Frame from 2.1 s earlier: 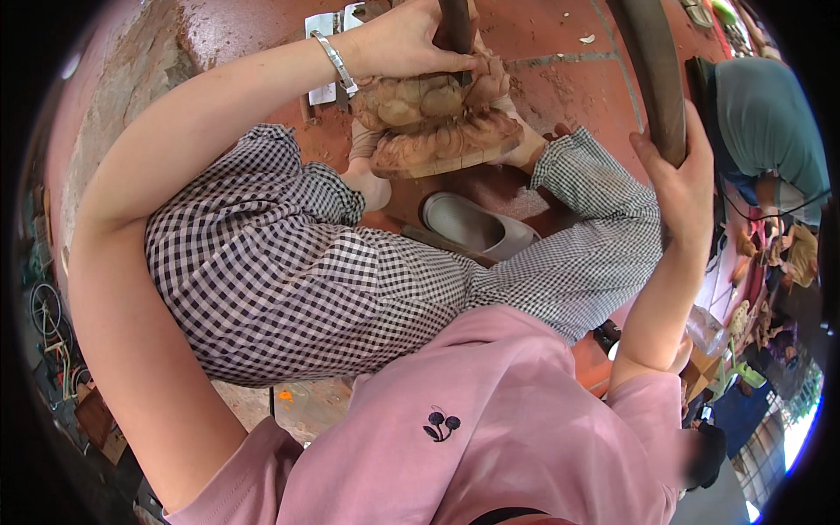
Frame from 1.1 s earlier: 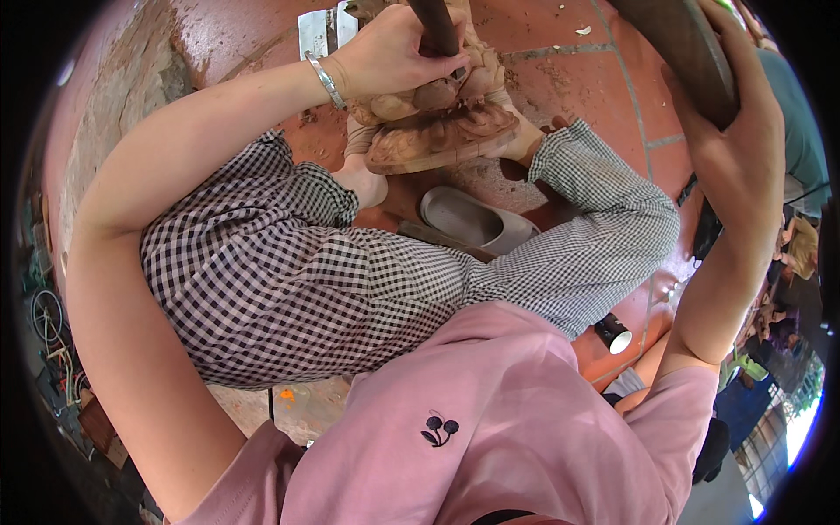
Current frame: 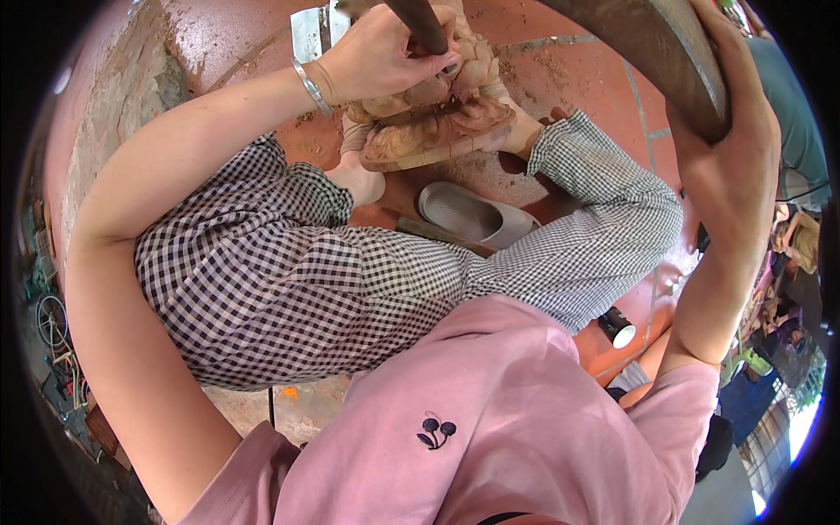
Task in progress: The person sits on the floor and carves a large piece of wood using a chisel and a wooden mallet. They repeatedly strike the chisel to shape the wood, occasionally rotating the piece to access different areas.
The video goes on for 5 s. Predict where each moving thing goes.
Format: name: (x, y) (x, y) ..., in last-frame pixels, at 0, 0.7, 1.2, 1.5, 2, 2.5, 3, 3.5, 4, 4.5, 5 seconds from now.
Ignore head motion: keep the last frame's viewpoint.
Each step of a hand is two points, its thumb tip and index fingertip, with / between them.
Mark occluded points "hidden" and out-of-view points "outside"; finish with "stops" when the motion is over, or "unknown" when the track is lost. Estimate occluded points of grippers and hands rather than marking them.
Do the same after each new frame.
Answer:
dark-handled chisel: (423, 24) (411, 32) (425, 59) (429, 63) (418, 50) (435, 25) (436, 21) (438, 21) (448, 24) (439, 42) (429, 41)
long wooden mallet bar: (663, 52) (643, 47) (589, 43) (596, 51) (598, 48) (683, 57) (661, 39) (661, 35) (630, 24) (597, 37) (596, 43)
left hand: (442, 60)/(436, 43) (448, 69)/(445, 55) (434, 76)/(431, 65) (444, 78)/(438, 68) (431, 75)/(431, 59) (463, 47)/(445, 32) (455, 54)/(454, 32) (461, 57)/(442, 42) (466, 57)/(453, 44) (458, 66)/(449, 56) (458, 68)/(445, 54)
right hand: (663, 68)/outside (674, 69)/(683, 1) (656, 77)/(663, 1) (677, 99)/(668, 12) (647, 81)/(654, 6) (657, 52)/outside (693, 61)/outside (674, 72)/outside (686, 99)/(677, 7) (678, 128)/(661, 34) (663, 132)/(661, 45)

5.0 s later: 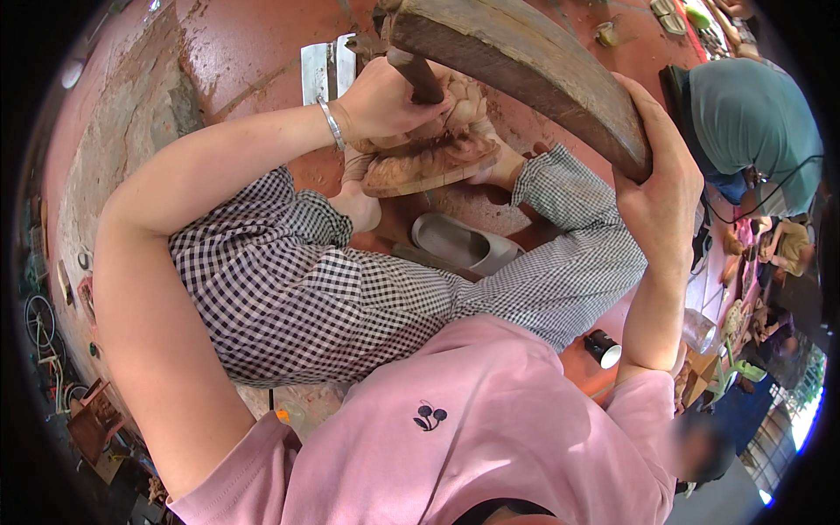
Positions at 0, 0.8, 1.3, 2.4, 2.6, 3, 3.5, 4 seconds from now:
dark-handled chisel: (423, 81) (419, 104) hidden (491, 71) (499, 75) (502, 80) (504, 83) (515, 90)
long wooden mallet bar: (564, 81) (546, 85) (533, 91) (626, 138) (628, 134) (603, 137) (632, 146) (616, 151)
left hand: (447, 106)/(437, 94) (434, 116)/(435, 99) (433, 133)/(437, 114) (470, 100)/(466, 77) (467, 106)/(468, 81) (464, 110)/(470, 87) (468, 110)/(473, 90) (462, 117)/(479, 97)
right hand: (626, 154)/(619, 77) (628, 137)/(603, 55) (627, 126)/(589, 51) (601, 180)/(609, 164) (600, 172)/(607, 152) (592, 171)/(607, 134) (596, 175)/(606, 165) (581, 182)/(598, 152)

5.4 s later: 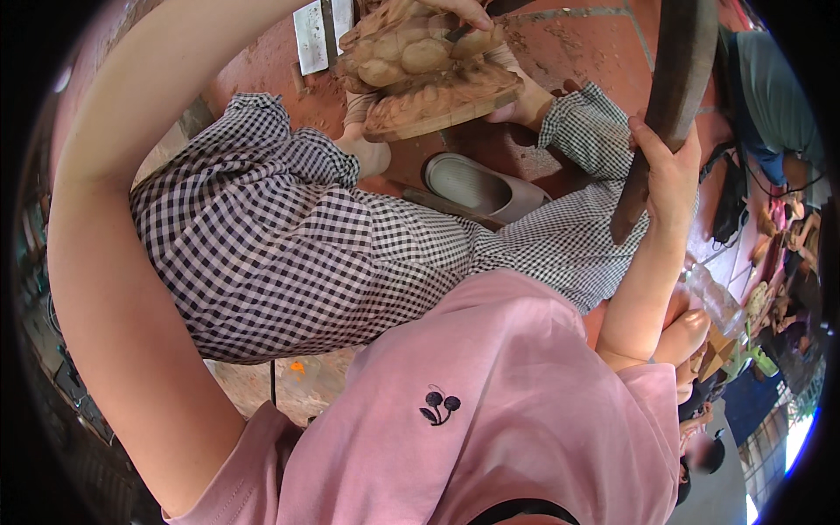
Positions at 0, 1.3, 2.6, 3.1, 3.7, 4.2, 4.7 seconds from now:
dark-handled chisel: (507, 5) outside outside outside outside outside outside
long wooden mallet bar: (675, 92) (572, 125) (548, 124) hidden hidden hidden hidden
left hand: (488, 26)/(490, 6) (459, 13)/(439, 0) (430, 3)/(411, 2) outside outside outside outside
right hand: (633, 123)/(646, 105) (559, 115)/(555, 106) (539, 111)/(536, 114) (770, 105)/(765, 62) unknown

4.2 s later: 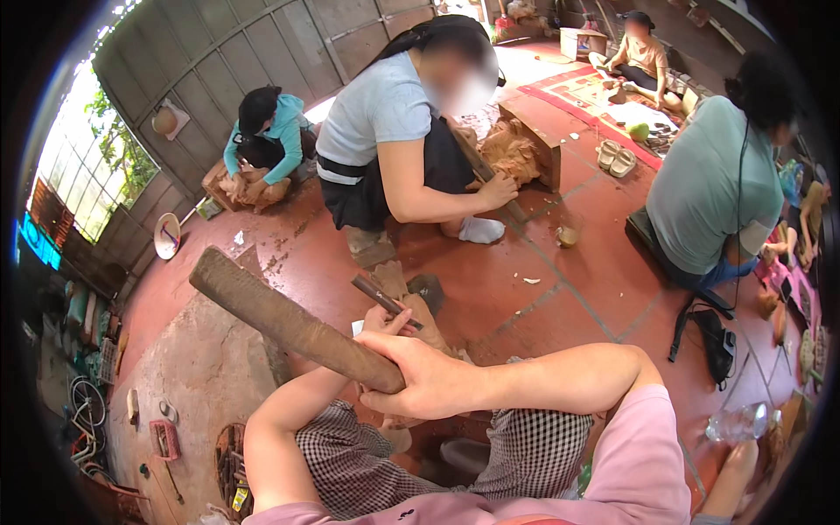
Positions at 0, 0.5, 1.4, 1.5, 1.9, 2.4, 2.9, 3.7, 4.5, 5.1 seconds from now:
dark-handled chisel: (386, 302) (380, 332) (357, 340) (357, 341) (369, 344) (404, 328) (401, 328) (410, 334) (400, 336) (393, 336)
long wooden mallet bar: (328, 344) (338, 350) (490, 326) (489, 329) (514, 352) (517, 348) (500, 277) (465, 283) (466, 282) (462, 271)
left hand: (407, 309)/(403, 308) (410, 353)/(408, 342) (381, 342)/(382, 343) (381, 342)/(383, 343) (395, 351)/(395, 349) (416, 349)/(411, 348) (415, 353)/(409, 351) (421, 354)/(404, 352) (414, 357)/(406, 352) (409, 360)/(404, 355)
right hand: (366, 400)/(349, 368) (362, 394)/(356, 370) (484, 349)/(492, 338) (485, 353)/(493, 344) (515, 373)/(521, 366) (516, 368)/(523, 356) (487, 296)/(493, 283) (487, 291)/(464, 265) (476, 290)/(458, 268) (470, 281)/(456, 263)

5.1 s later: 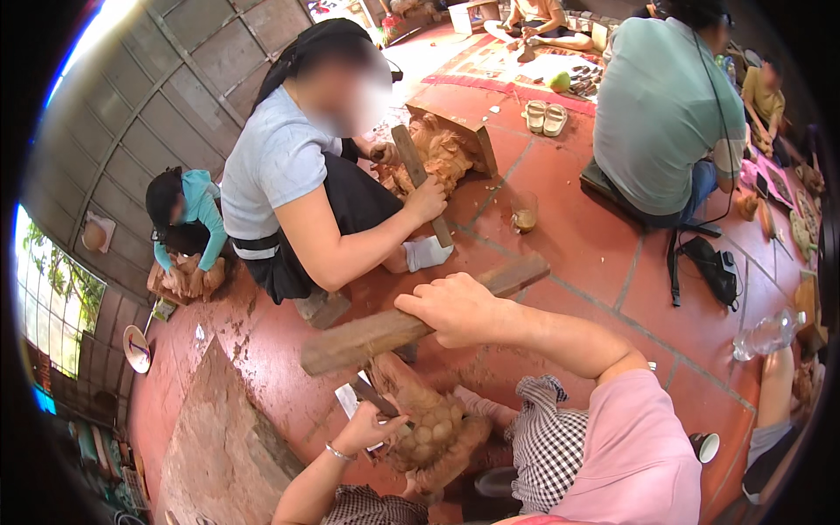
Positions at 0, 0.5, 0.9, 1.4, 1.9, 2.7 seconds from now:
dark-handled chisel: (379, 402) (383, 402) (389, 404) (391, 402) (392, 396) (405, 385)
long wooden mallet bar: (423, 315) (433, 312) (430, 325) (426, 328) (437, 310) (456, 304)
left hand: (406, 420)/(399, 418) (407, 421)/(399, 418) (410, 420)/(403, 414) (410, 420)/(401, 408) (408, 415)/(400, 409) (414, 411)/(407, 399)
right hand: (436, 322)/(414, 309) (435, 318)/(414, 307) (438, 329)/(421, 317) (443, 329)/(423, 319) (448, 329)/(423, 304) (464, 317)/(442, 294)

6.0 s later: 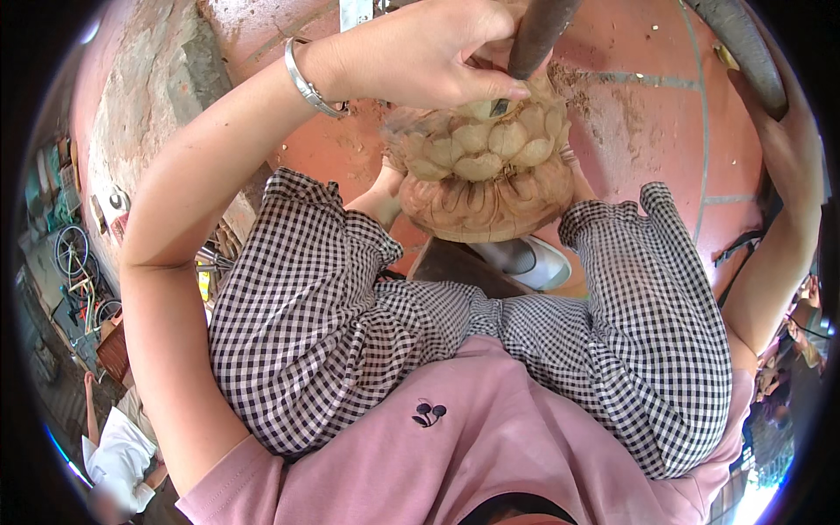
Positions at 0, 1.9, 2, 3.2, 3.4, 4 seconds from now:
dark-handled chisel: (534, 42) (519, 25) (527, 26) (513, 33) (439, 26) (393, 62)
long wooden mallet bar: hidden hidden hidden (701, 39) (656, 77) (604, 127)
left hand: (522, 97)/(516, 73) (515, 89)/(508, 69) (514, 93)/(513, 71) (518, 102)/(510, 79) (464, 72)/(464, 55) (391, 128)/(398, 114)

